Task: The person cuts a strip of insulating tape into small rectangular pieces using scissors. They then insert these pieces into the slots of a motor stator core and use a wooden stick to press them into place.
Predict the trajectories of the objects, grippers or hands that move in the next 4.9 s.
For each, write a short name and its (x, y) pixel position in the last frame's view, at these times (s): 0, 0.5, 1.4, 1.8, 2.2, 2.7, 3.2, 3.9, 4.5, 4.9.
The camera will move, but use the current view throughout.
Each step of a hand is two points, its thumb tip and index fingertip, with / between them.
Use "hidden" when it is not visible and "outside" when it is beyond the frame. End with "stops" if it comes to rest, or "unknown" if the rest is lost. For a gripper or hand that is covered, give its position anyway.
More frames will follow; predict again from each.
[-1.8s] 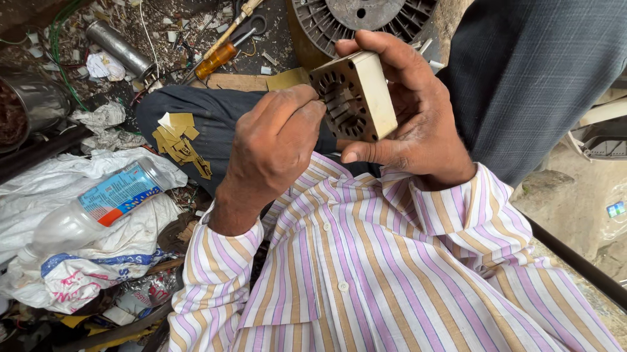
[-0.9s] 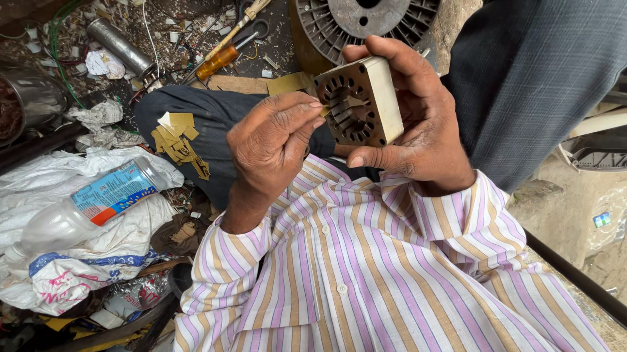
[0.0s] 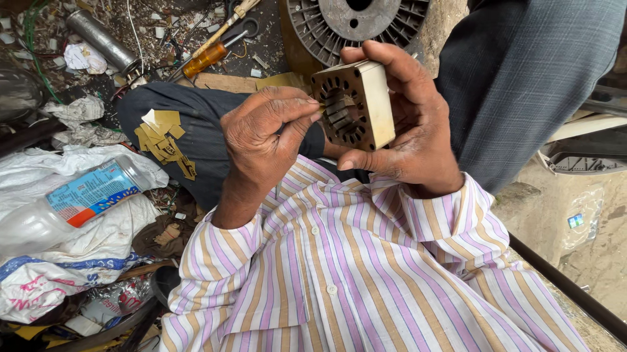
square metal stator core: (353, 106) (348, 106) (313, 83) (324, 88) (326, 93) (326, 99) (333, 102) (364, 103) (358, 115) (354, 119)
left hand: (318, 111)/(312, 103) (319, 110)/(314, 105) (315, 142)/(300, 106) (326, 144)/(310, 104) (325, 138)/(309, 103) (334, 136)/(323, 110) (335, 140)/(322, 111) (306, 116)/(303, 104) (328, 123)/(327, 111) (320, 119)/(319, 112)
right hand: (346, 171)/(375, 55) (339, 166)/(365, 61) (356, 95)/(349, 57) (345, 108)/(353, 63) (346, 107)/(353, 63) (347, 93)/(342, 64) (346, 96)/(344, 65) (353, 96)/(345, 53) (352, 103)/(345, 67) (343, 119)/(337, 77)

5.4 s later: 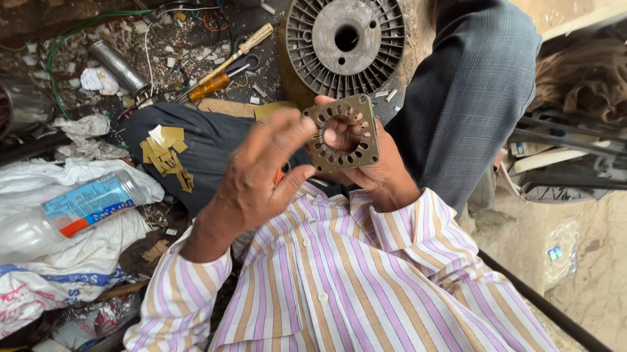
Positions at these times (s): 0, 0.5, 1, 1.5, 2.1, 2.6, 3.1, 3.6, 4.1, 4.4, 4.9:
square metal stator core: (341, 134) (313, 152) (288, 105) (328, 51) stops
small yellow insulation piece: hidden hidden (352, 111) (355, 104) (268, 152) (263, 165) (278, 174) (284, 173) (286, 170) (287, 171) (287, 176)
left hand: (318, 172)/(310, 125) (312, 173)/(302, 117) (308, 137)/(277, 68) (334, 93)/(318, 2) (261, 149)/(259, 145) (251, 164)/(246, 159) (274, 178)/(268, 171) (281, 174)/(272, 172) (283, 173)/(280, 165) (286, 172)/(279, 168) (278, 171)/(282, 172)
right hand: (330, 134)/(325, 103) (315, 139)/(316, 136) (360, 114)/(367, 106) (371, 103)/(368, 100) (289, 177)/(281, 161) (275, 177)/(267, 166) (286, 176)/(284, 171) (290, 172)/(287, 170) (294, 164)/(291, 161) (290, 168)/(289, 166) (288, 172)/(290, 174)

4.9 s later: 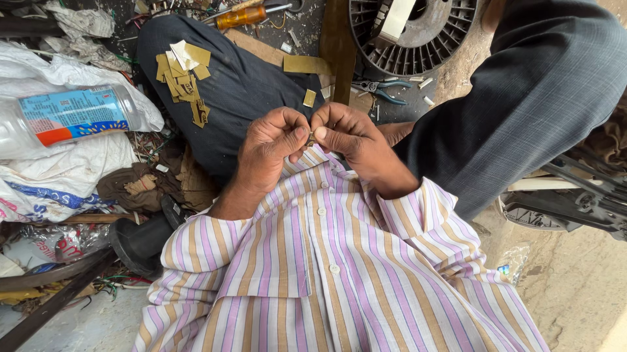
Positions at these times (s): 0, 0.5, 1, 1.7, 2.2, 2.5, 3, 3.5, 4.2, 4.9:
small yellow insulation piece: (311, 137) (300, 119) (292, 123) (293, 110) (297, 110) (297, 110) (298, 111) (298, 113) (298, 113) (302, 120)
left hand: (303, 129)/(304, 131) (299, 119)/(298, 102) (290, 121)/(288, 111) (295, 112)/(289, 98) (298, 108)/(291, 97) (297, 106)/(291, 97) (299, 111)/(293, 102) (301, 112)/(297, 104) (300, 113)/(295, 104) (304, 121)/(302, 108)
right hand: (316, 132)/(314, 136) (300, 156)/(294, 139) (300, 144)/(301, 138) (317, 194)/(297, 140) (314, 190)/(301, 137) (313, 187)/(300, 137) (313, 190)/(299, 142) (313, 192)/(299, 142) (311, 188)/(297, 140) (312, 181)/(300, 136)

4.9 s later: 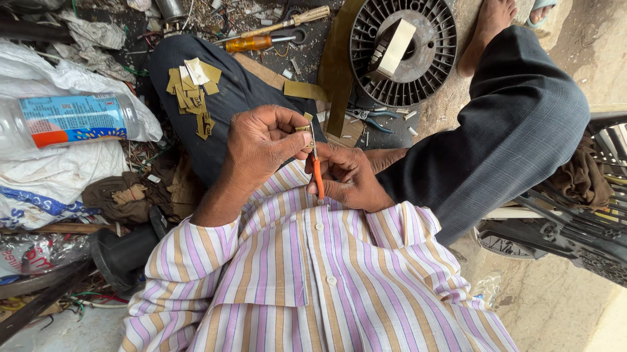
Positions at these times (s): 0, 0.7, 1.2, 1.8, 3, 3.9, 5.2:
small yellow insulation piece: (304, 133) (300, 138) (282, 151) (265, 163) hidden (281, 167) (311, 151)
orange-handled scissors: (316, 166) (314, 161) (304, 182) (290, 154) hidden hidden hidden
left hand: (306, 134)/(304, 123) (302, 138)/(300, 130) (272, 134)/(270, 126) (256, 160)/(258, 154) (254, 174)/(258, 173) (278, 181)/(291, 179) (306, 147)/(307, 141)
right hand: (309, 191)/(301, 148) (306, 186)/(300, 144) (300, 201)/(291, 157) (282, 156)/(289, 131) (291, 205)/(290, 194) (295, 171)/(288, 172) (318, 155)/(323, 143)

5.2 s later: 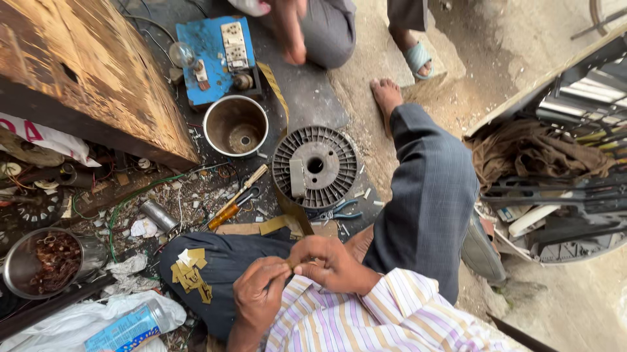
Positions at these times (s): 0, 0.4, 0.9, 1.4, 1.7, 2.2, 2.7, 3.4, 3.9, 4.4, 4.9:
square metal stator core: (297, 178) (297, 178) (297, 178) (317, 215) (319, 233) (323, 237) (320, 233) (324, 237) stops
small yellow insulation piece: (292, 270) (297, 273) (298, 255) (295, 242) (307, 241) hidden hidden (307, 242) (307, 240) (310, 247) (312, 245)
left hand: (290, 268)/(286, 264) (303, 281)/(298, 260) (293, 259)/(291, 251) (292, 247)/(285, 238) (306, 246)/(300, 238) (305, 242)/(307, 237) (307, 246)/(306, 246) (304, 247)/(298, 233) (302, 249)/(303, 242) (307, 251)/(302, 244) (308, 253)/(305, 250)
right hand: (299, 270)/(296, 260) (305, 275)/(306, 270) (318, 226)/(328, 187) (325, 249)/(325, 190) (329, 268)/(325, 208) (329, 274)/(322, 215) (324, 270)/(322, 209) (329, 273)/(325, 210) (330, 274)/(323, 213) stops

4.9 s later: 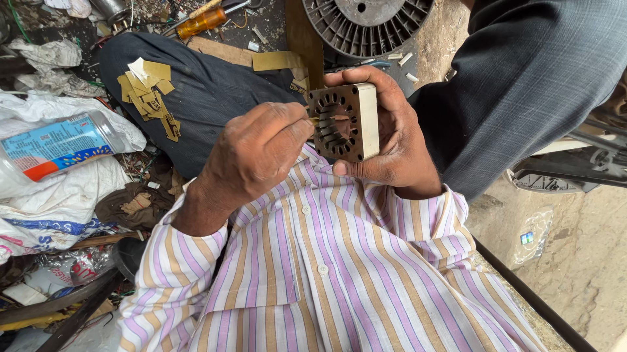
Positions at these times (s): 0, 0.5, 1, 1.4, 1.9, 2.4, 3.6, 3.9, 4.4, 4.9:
square metal stator core: (343, 121) (346, 120) (343, 121) (345, 115) (347, 96) (330, 86) (343, 95) (341, 92) (349, 98) (364, 101)
left hand: (307, 130)/(305, 124) (310, 119)/(308, 113) (313, 118)/(308, 113) (313, 113)/(313, 106) (328, 140)/(316, 104) (318, 133)/(311, 94) (331, 134)/(327, 103) (332, 136)/(326, 103) (332, 137)/(330, 105) (323, 111)/(329, 102)
right hand: (334, 171)/(350, 79) (335, 173)/(354, 79) (333, 171)/(351, 79) (331, 167)/(353, 75) (362, 137)/(354, 55) (342, 104)/(356, 64) (349, 104)/(361, 51) (346, 98)/(354, 55) (348, 99)/(358, 53) (360, 97)/(355, 55)

